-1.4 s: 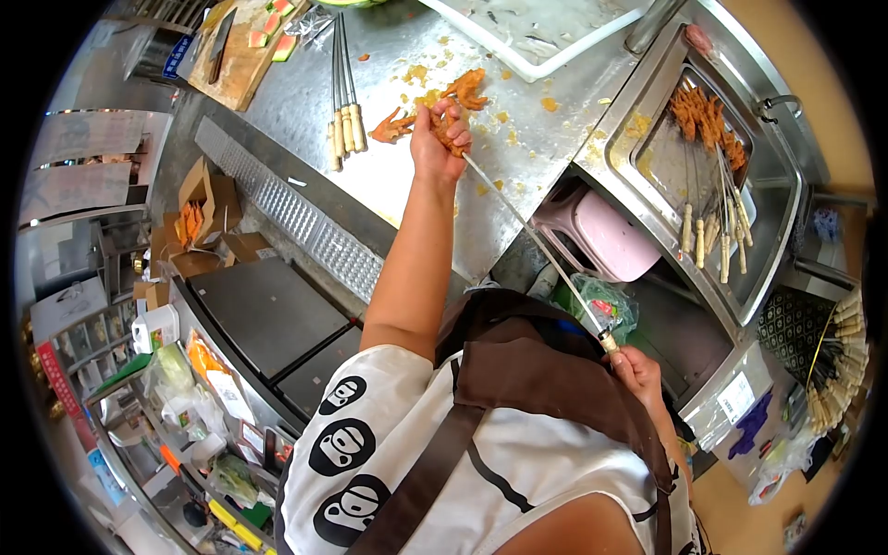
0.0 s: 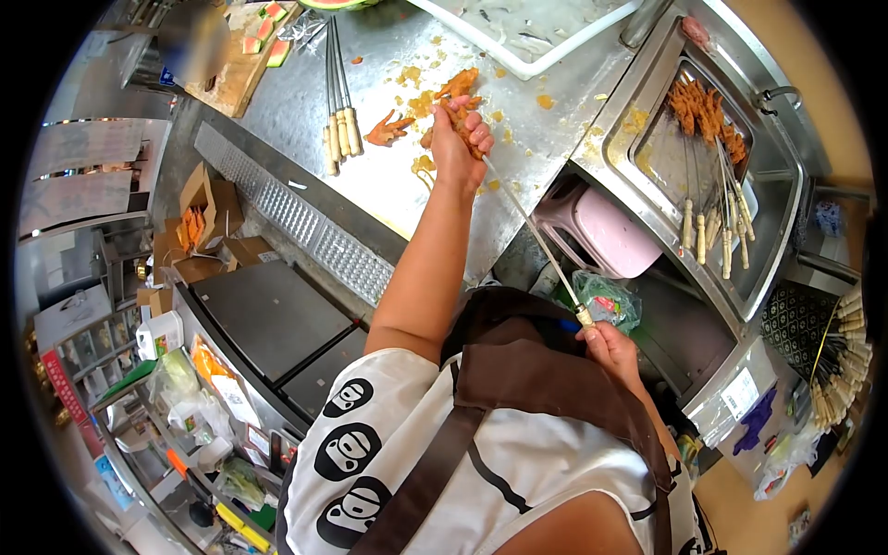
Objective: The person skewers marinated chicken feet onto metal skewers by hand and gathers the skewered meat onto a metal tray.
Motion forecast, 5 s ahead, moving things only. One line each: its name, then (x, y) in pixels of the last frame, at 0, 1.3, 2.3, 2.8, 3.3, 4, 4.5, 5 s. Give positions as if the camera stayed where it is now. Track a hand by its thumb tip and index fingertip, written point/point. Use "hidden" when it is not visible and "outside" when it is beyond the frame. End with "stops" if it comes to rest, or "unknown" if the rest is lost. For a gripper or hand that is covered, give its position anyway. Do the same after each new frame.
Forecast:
marinated chicken piece: (461, 125) (710, 120) hidden hidden hidden hidden hidden hidden
marinated chicken piece: hidden (446, 124) (447, 112) (433, 127) (423, 140) (428, 138) (430, 127) (432, 126)
metal skewer with wooden handle: (527, 222) (725, 199) hidden hidden hidden hidden hidden hidden
metal skewer with wooden handle: hidden hidden hidden hidden (512, 241) (518, 234) (509, 228) (508, 213)
left hand: (435, 105)/(465, 104) (442, 144)/(431, 124) (433, 96)/(456, 101) (420, 103)/(428, 108) (405, 114)/(412, 118) (397, 123)/(420, 128) (401, 114)/(425, 115) (395, 113)/(429, 105)
right hand: (586, 332)/(581, 338) (726, 269)/(741, 260) (840, 361)/(844, 355) (814, 434)/(814, 428) (606, 356)/(605, 336) (603, 350)/(611, 332) (579, 337)/(588, 315) (579, 327)/(583, 303)

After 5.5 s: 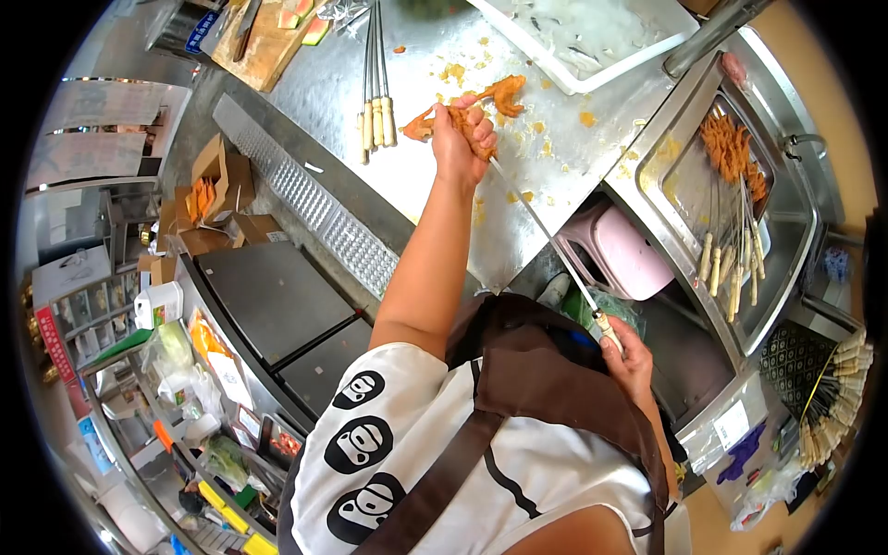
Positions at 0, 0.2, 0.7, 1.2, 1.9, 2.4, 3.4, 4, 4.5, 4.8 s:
marinated chicken piece: (468, 128) (471, 127) (482, 130) (588, 116) (738, 154) hidden hidden hidden hidden hidden
marinated chicken piece: (416, 128) (416, 128) (416, 128) (416, 128) (440, 111) (488, 108) (661, 169) (693, 189) (635, 197) (625, 217)
metal skewer with wooden handle: (540, 225) (542, 223) (544, 224) (626, 228) (745, 235) hidden hidden hidden hidden hidden
metal skewer with wooden handle: hidden hidden hidden hidden hidden hidden (768, 516) (742, 350) (716, 148) (680, 141)
left hand: (438, 105)/(470, 102) (445, 105)/(478, 102) (454, 106)/(486, 102) (501, 109)/(529, 117) (436, 121)/(434, 109) (510, 99)/(517, 104) (714, 175)/(710, 202) (727, 167)/(742, 198) (663, 173)/(685, 182) (647, 184)/(672, 192)
right hand: (602, 341)/(607, 320) (601, 337)/(606, 317) (594, 334)/(599, 313) (647, 341)/(656, 321) (722, 310)/(742, 298) (764, 392)/(773, 391) (747, 543)/(751, 538) (712, 418)/(702, 409) (672, 269)/(688, 251) (641, 239)/(644, 219)

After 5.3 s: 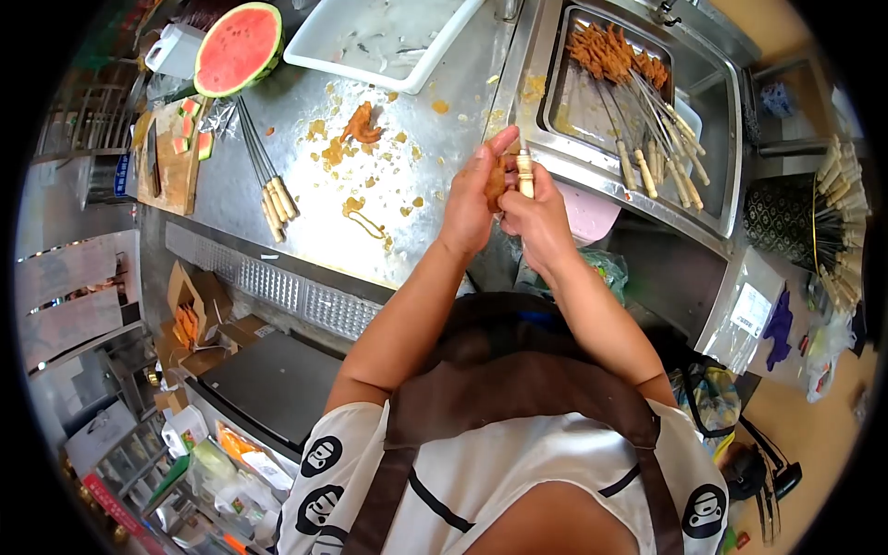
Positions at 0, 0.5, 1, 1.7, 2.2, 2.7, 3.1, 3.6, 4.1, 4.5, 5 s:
marinated chicken piece: (497, 182) (487, 196) (383, 188) (359, 190) (359, 185) (349, 183) (353, 182) (359, 177) (352, 173) (361, 171) (417, 122)
metal skewer with wooden handle: (524, 86) (506, 97) (455, 236) (457, 258) (454, 258) (438, 256) (434, 248) (434, 244) (436, 243) (434, 236) (507, 193)
left hand: (484, 148)/(513, 140) (458, 159)/(483, 137) (341, 179)/(362, 167) (318, 190)/(337, 174) (314, 185)/(338, 168) (306, 186)/(325, 167) (311, 180)/(331, 159) (317, 178)/(334, 159) (311, 177)/(326, 170) (320, 170)/(333, 166) (324, 160)/(355, 137)
right hand: (501, 197)/(506, 167) (490, 176)/(497, 176) (557, 302)/(553, 295) (567, 328)/(567, 313) (556, 331)/(557, 313) (534, 328)/(535, 310) (526, 322)/(528, 302) (521, 315)/(523, 295) (527, 326)/(530, 305) (520, 316)/(523, 298) (583, 275)/(589, 259)

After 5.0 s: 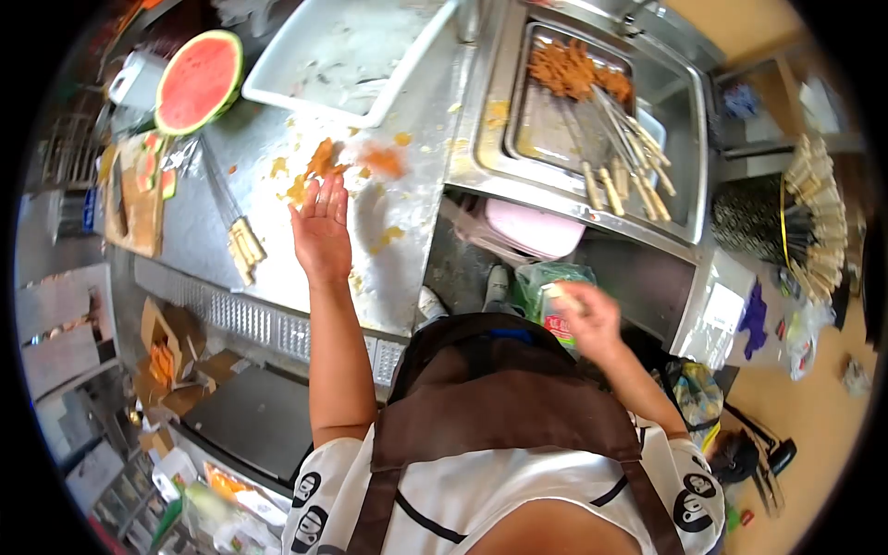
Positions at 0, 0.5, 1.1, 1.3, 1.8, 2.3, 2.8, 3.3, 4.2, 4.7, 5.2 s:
marinated chicken piece: (380, 161) (547, 74) hidden hidden hidden hidden hidden hidden hidden hidden hidden
marinated chicken piece: (322, 161) (322, 161) (307, 147) (308, 154) (294, 147) (290, 195) (297, 222) (308, 222) (311, 224) (313, 221) (322, 219)
metal skewer with wooden handle: (475, 229) (601, 123) hidden hidden hidden hidden hidden hidden hidden hidden hidden
metal skewer with wooden handle: hidden hidden hidden hidden hidden hidden (449, 269) (415, 274) (420, 280) stops
left hand: (288, 205)/(318, 178) (320, 213)/(305, 188) (312, 155)/(316, 139) (299, 146)/(306, 137) (288, 152)/(289, 139) (289, 191)/(298, 183) (283, 210)/(296, 204) (291, 212)/(301, 200) (282, 219)/(305, 203) (285, 217)/(308, 202) (295, 211)/(324, 196)
right hand: (555, 304)/(560, 287) (632, 191)/(641, 173) (757, 256)/(768, 246) (805, 249)/(808, 241) (844, 259)/(849, 260) (715, 302)/(705, 301) (511, 345)/(500, 323) (527, 345)/(513, 325) stops

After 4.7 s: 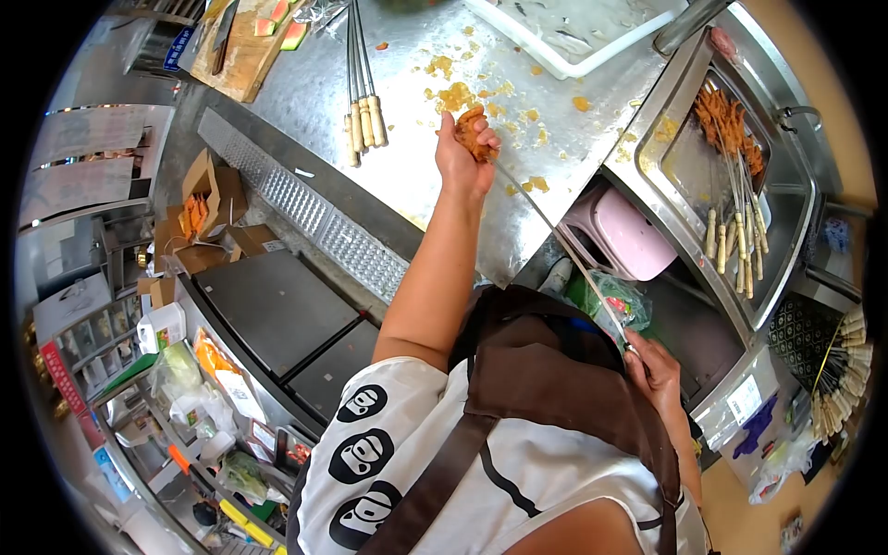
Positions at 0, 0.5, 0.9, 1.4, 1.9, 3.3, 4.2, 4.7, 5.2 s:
marinated chicken piece: (473, 133) (487, 136) (497, 128) (507, 140) (499, 140) (500, 141) (493, 142) (497, 147) (533, 96)
metal skewer with wooden handle: (562, 240) (567, 238) (568, 241) (572, 233) (566, 232) (559, 225) (558, 219) (555, 221) (578, 175)
left hand: (443, 114)/(477, 112) (462, 113)/(500, 115) (473, 109)/(513, 110) (506, 110)/(514, 106) (470, 106)/(486, 116) (471, 113)/(488, 117) (465, 113)/(478, 115) (468, 116)/(480, 121) (451, 129)/(458, 124)
right hand: (628, 354)/(629, 330) (631, 354)/(632, 329) (623, 348)/(624, 325) (628, 340)/(630, 316) (622, 339)/(625, 315) (606, 322)/(607, 298) (614, 325)/(615, 300) (604, 319)/(605, 293) (615, 260)/(609, 254)

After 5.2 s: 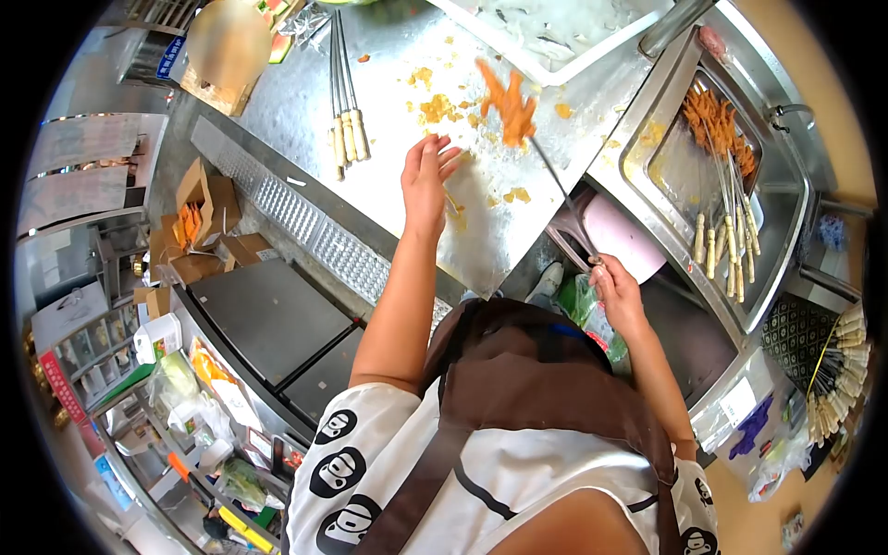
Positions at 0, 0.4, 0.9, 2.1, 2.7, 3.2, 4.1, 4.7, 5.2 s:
marinated chicken piece: (511, 107) (504, 113) (652, 137) (695, 98) hidden hidden hidden hidden hidden
metal skewer with wooden handle: (558, 186) (549, 180) (664, 232) (717, 175) hidden hidden hidden hidden hidden
thin rubber band: (454, 205) (454, 205) (454, 205) (454, 205) (454, 205) (454, 205) (446, 168) (380, 92) (380, 92)
yellow marinade scraps: (437, 108) (437, 108) (437, 108) (472, 109) (449, 163) (471, 131) (458, 133) (453, 145) (444, 177)
left hand: (429, 144)/(437, 137) (440, 183)/(425, 164) (512, 183)/(474, 141) (477, 124)/(463, 88) (435, 154)/(395, 128) (378, 64)/(380, 60) (433, 179)/(428, 181) (384, 190)/(389, 181) (497, 294)/(519, 302)
right hand: (598, 269)/(592, 263) (594, 253)/(585, 257) (670, 300)/(666, 303) (508, 146)/(512, 100) (421, 130)/(411, 108) (531, 120)/(540, 91) (475, 114)/(472, 83) (479, 92)/(478, 65) (451, 186)/(431, 175)

